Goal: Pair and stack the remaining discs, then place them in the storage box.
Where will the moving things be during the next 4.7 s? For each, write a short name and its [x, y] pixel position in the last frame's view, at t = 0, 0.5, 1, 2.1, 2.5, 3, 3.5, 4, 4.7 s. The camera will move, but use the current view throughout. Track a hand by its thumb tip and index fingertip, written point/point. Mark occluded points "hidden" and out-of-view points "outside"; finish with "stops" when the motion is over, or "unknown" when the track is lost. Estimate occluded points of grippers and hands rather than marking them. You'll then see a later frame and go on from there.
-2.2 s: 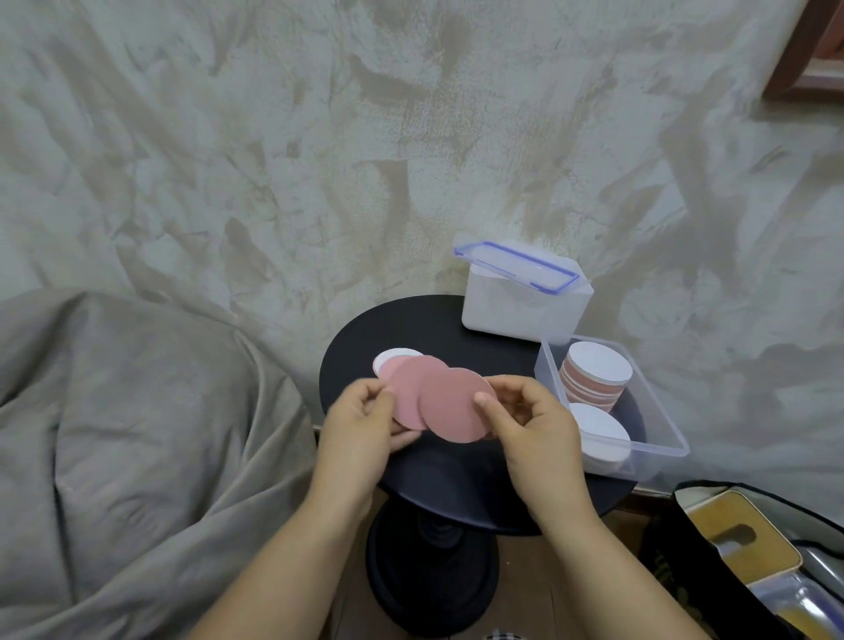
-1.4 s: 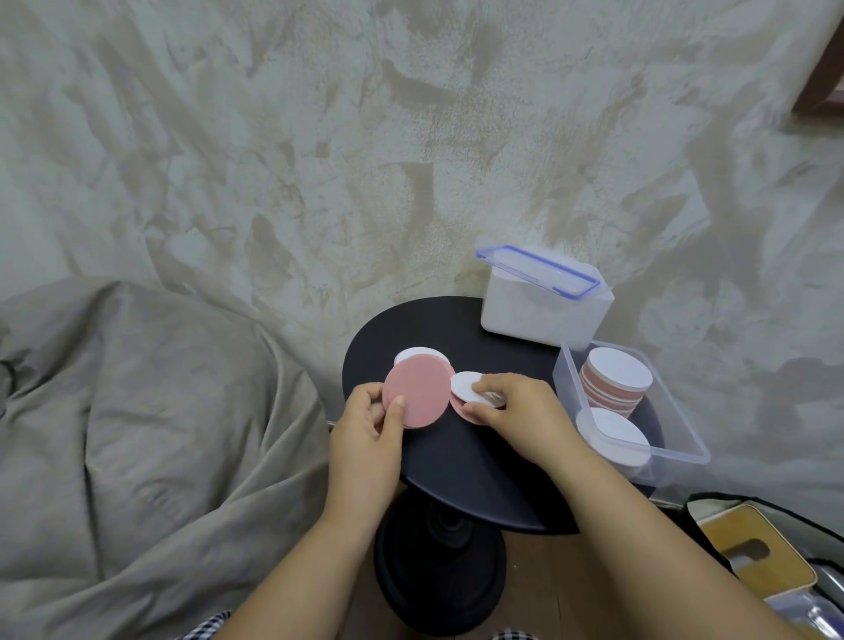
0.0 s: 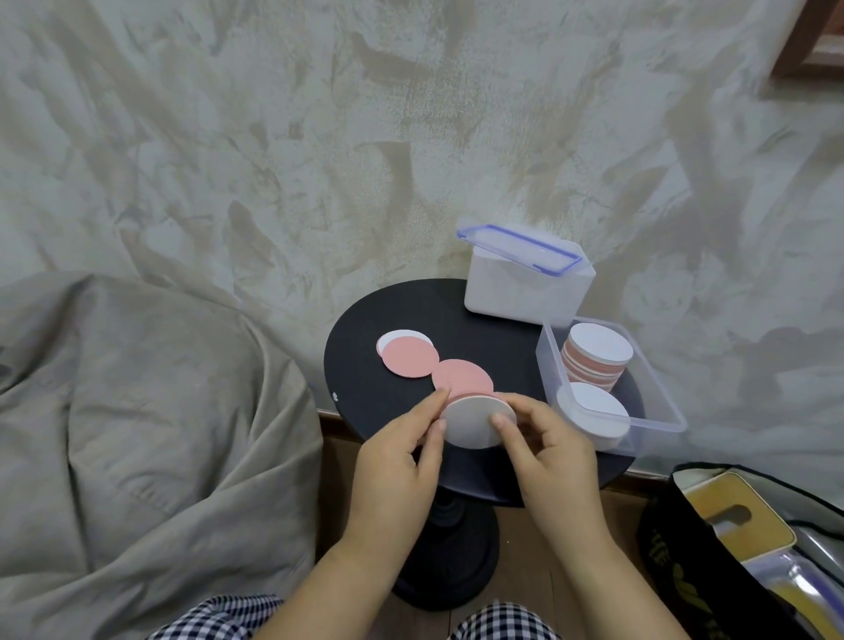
white disc: [476, 422] [475, 427] [478, 427] [621, 385] [606, 398] [597, 405] stops
pink disc: [462, 379] [462, 379] [462, 379] [462, 379] [462, 379] [462, 379] [462, 379] [462, 379] [468, 399]
left hand: [442, 419]/[450, 383] [454, 425]/[454, 385] [444, 426]/[451, 402] [595, 424]/[584, 382] [593, 426]/[580, 382] [593, 426]/[582, 383] [592, 430]/[580, 384] [430, 357]/[437, 338] [401, 354]/[408, 344]
right hand: [493, 418]/[488, 395] [500, 427]/[497, 377] [509, 426]/[504, 392] [637, 378]/[621, 355] [614, 379]/[591, 372] [603, 389]/[577, 374] [591, 402]/[591, 395] [568, 365]/[552, 342] [473, 388]/[466, 390]

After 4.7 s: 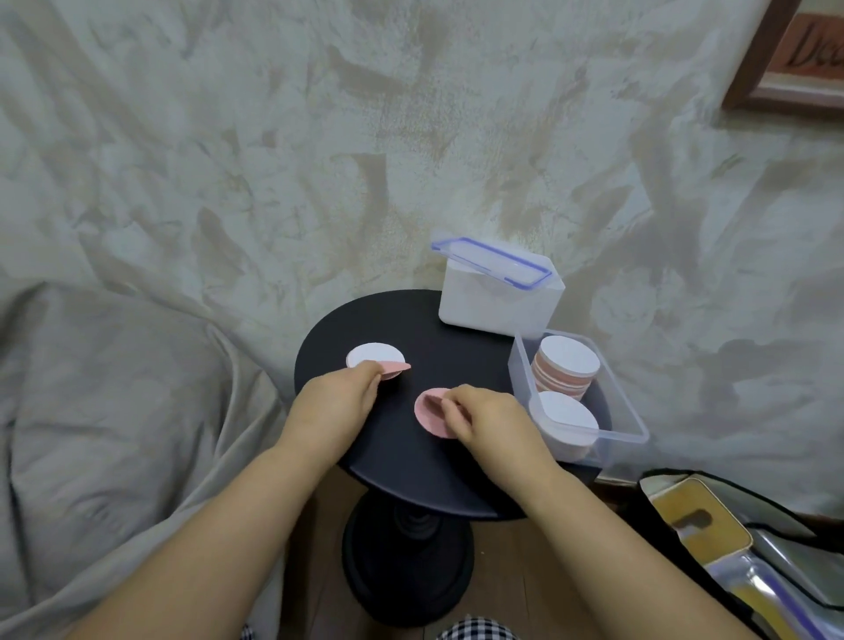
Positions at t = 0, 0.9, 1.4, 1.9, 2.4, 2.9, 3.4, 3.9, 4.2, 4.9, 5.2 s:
pink disc: [386, 368] [360, 390] [368, 417] [440, 438] [440, 429] [435, 432] [432, 433] [456, 427] [592, 384] [579, 410] [574, 413]
pink disc: [440, 412] [449, 413] [428, 469] [452, 432] [440, 429] [435, 433] [432, 434] [456, 428] [592, 384] [579, 410] [574, 413]
left hand: [374, 367]/[381, 357] [341, 397]/[340, 392] [349, 423]/[347, 417] [431, 446]/[434, 399] [415, 438]/[425, 381] [403, 428]/[416, 406] [403, 436]/[410, 416] [417, 434]/[423, 410] [524, 432]/[522, 397] [566, 438]/[557, 403] [566, 439]/[557, 402]
right hand: [445, 401]/[439, 403] [432, 427]/[442, 383] [433, 493]/[424, 475] [473, 397]/[463, 382] [462, 428]/[453, 378] [462, 432]/[457, 406] [469, 435]/[456, 400] [484, 422]/[479, 393] [619, 378]/[616, 352] [589, 386]/[572, 373] [583, 390]/[569, 381]

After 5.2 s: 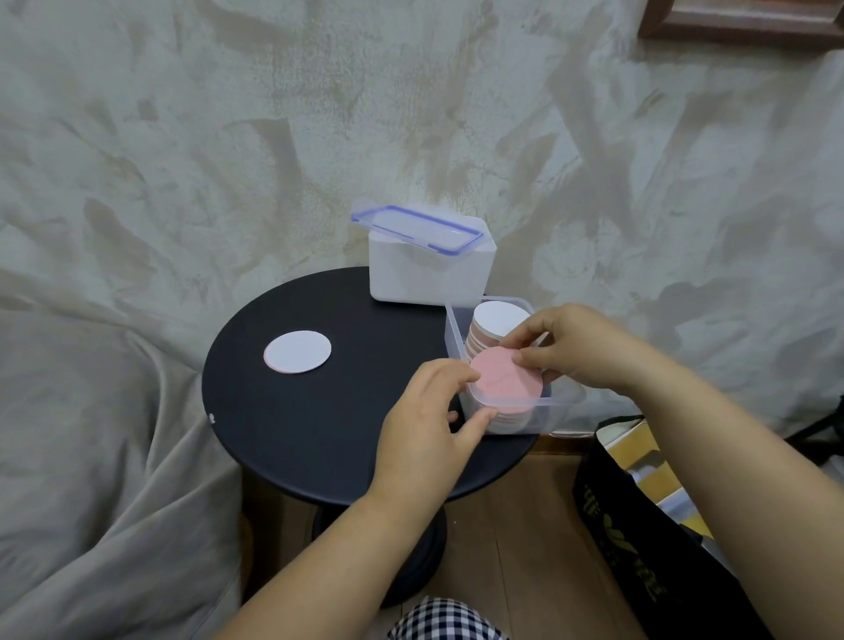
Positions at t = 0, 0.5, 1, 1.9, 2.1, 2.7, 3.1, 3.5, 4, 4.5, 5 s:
white and pink disc pair: [298, 351] [298, 351] [298, 351] [328, 456] [324, 441] [364, 429] [368, 441] [361, 447] [356, 451] [530, 345] [510, 375]
left hand: [495, 409]/[483, 372] [493, 409]/[483, 373] [412, 374]/[417, 350] [317, 510]/[323, 457] [288, 455]/[305, 441] [340, 439]/[336, 394] [341, 443]/[336, 398] [330, 449]/[326, 413] [325, 449]/[330, 421] [480, 411]/[473, 377] [491, 409]/[484, 376]
right hand: [514, 355]/[501, 347] [499, 388]/[495, 356] [497, 370]/[492, 349] [340, 487]/[325, 429] [344, 491]/[331, 423] [385, 427]/[385, 402] [386, 429]/[387, 386] [400, 436]/[395, 402] [398, 437]/[386, 411] [559, 329]/[551, 309] [516, 350]/[502, 341]

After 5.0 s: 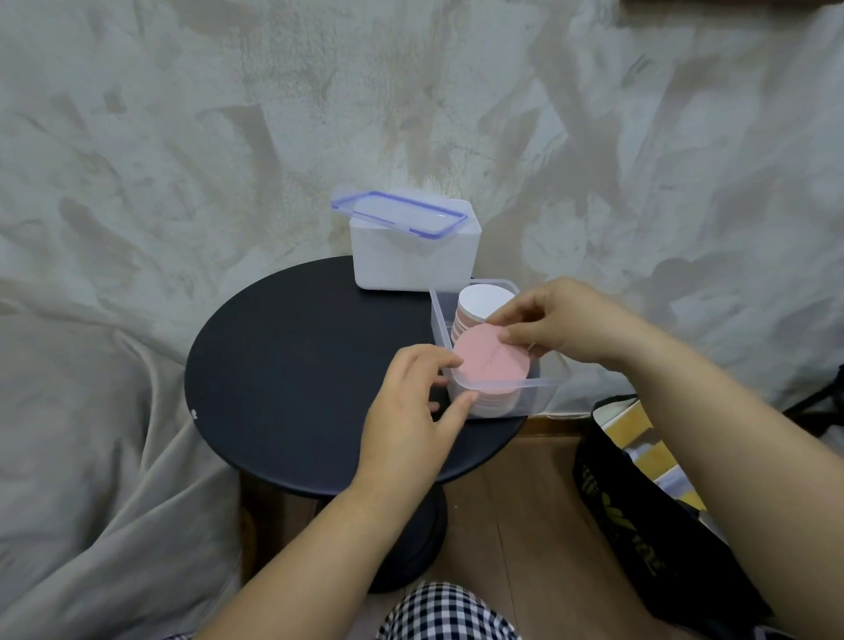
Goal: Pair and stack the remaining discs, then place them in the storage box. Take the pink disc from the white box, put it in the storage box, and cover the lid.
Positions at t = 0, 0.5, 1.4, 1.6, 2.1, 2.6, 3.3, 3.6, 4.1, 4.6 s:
white and pink disc pair: [491, 359] [489, 366] [309, 310] stops
clear plastic storage box: [493, 351] [493, 351] [476, 356] [427, 368] [404, 370] [353, 356] [351, 319] stops
clear lid with blue seal: [401, 212] [401, 212] [401, 212] [401, 212] [401, 212] [401, 212] [401, 212] [401, 212] [399, 214] [330, 198]
left hand: [474, 393]/[467, 360] [473, 394]/[467, 361] [460, 404]/[450, 376] [393, 391]/[381, 358] [412, 455]/[330, 370] [293, 397]/[269, 342] [251, 338]/[244, 296] [309, 221]/[300, 202] [345, 201]/[322, 197] [276, 193]/[263, 185]
right hand: [500, 333]/[486, 324] [481, 357]/[478, 334] [515, 352]/[518, 307] [467, 403]/[471, 341] [457, 370]/[478, 309] [422, 369]/[438, 336] [446, 323]/[449, 294] [469, 230]/[494, 211] [451, 242]/[472, 209] [455, 242]/[469, 213]

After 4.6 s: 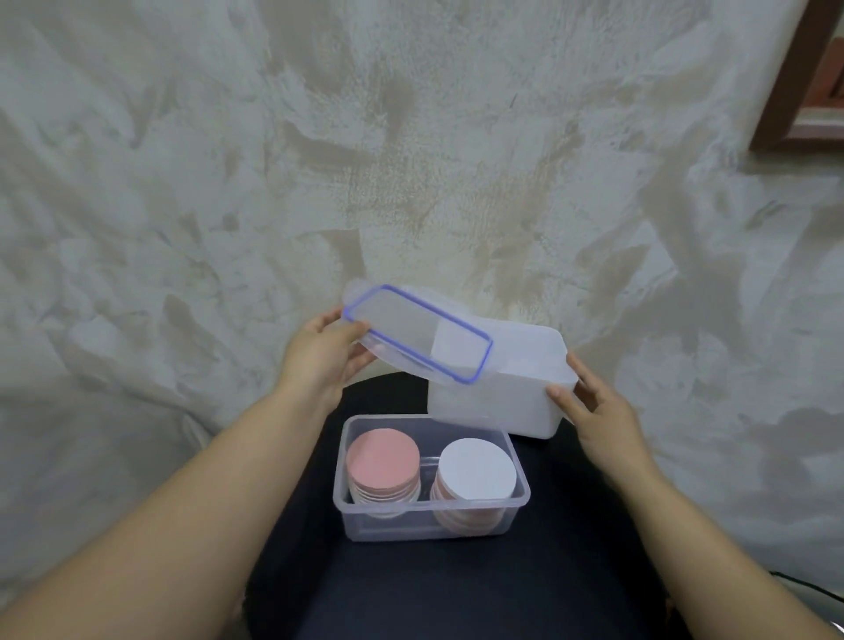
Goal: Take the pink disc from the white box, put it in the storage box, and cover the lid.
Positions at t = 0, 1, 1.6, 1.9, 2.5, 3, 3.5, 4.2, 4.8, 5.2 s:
pink disc with white back: hidden hidden hidden hidden [454, 402] [454, 402] [473, 436] [456, 350] [471, 336] [454, 338]
clear lid with blue seal: [418, 333] [340, 411] [328, 413] stops
white plastic box: [500, 376] [502, 377] [501, 377] [503, 374] [504, 331] [484, 350] [492, 391] [556, 331] [531, 374] [517, 381]
left hand: [364, 323]/[352, 310] [315, 427]/[272, 422] [437, 332]/[421, 330] [424, 369]/[451, 366] [404, 360]/[409, 320] [426, 348]/[433, 297] [462, 401]/[479, 373] [439, 350]/[433, 341] [455, 339]/[453, 334] [443, 344]/[439, 338]
right hand: [549, 386]/[565, 351] [551, 392]/[567, 358] [555, 396]/[568, 360] [565, 394]/[585, 359] [542, 410]/[588, 308] [536, 459]/[609, 327] [555, 509]/[619, 361] [602, 375]/[649, 321] [582, 374]/[577, 365] [566, 386]/[567, 367]

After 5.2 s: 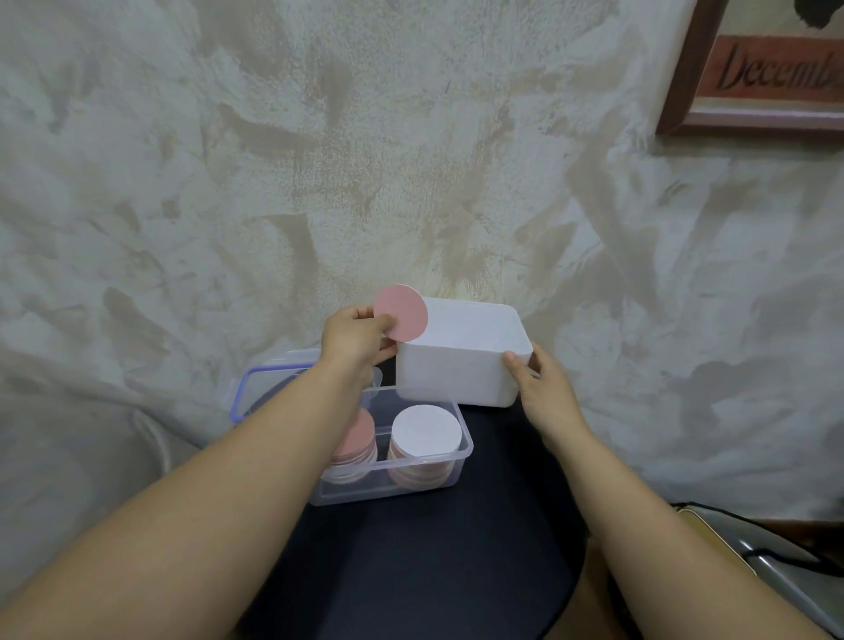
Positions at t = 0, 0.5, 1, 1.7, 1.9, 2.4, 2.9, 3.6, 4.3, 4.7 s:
pink disc with white back: [400, 313] [417, 497] [396, 567] [378, 584] [373, 592] [376, 528] [326, 418] [332, 426] [328, 430] [326, 431]
left hand: [392, 321]/[388, 314] [403, 492]/[401, 472] [383, 565]/[374, 486] [351, 576]/[357, 548] [345, 584]/[351, 554] [320, 548]/[311, 499] [336, 491]/[298, 443] [339, 498]/[302, 436] stops
right hand: [506, 352]/[508, 336] [484, 500]/[475, 452] [431, 555]/[428, 492] [427, 580]/[419, 532] [425, 575]/[419, 533] [423, 504]/[411, 469] [358, 393]/[344, 388] [353, 404]/[348, 395] [337, 456]/[357, 418] [375, 443]/[377, 396]

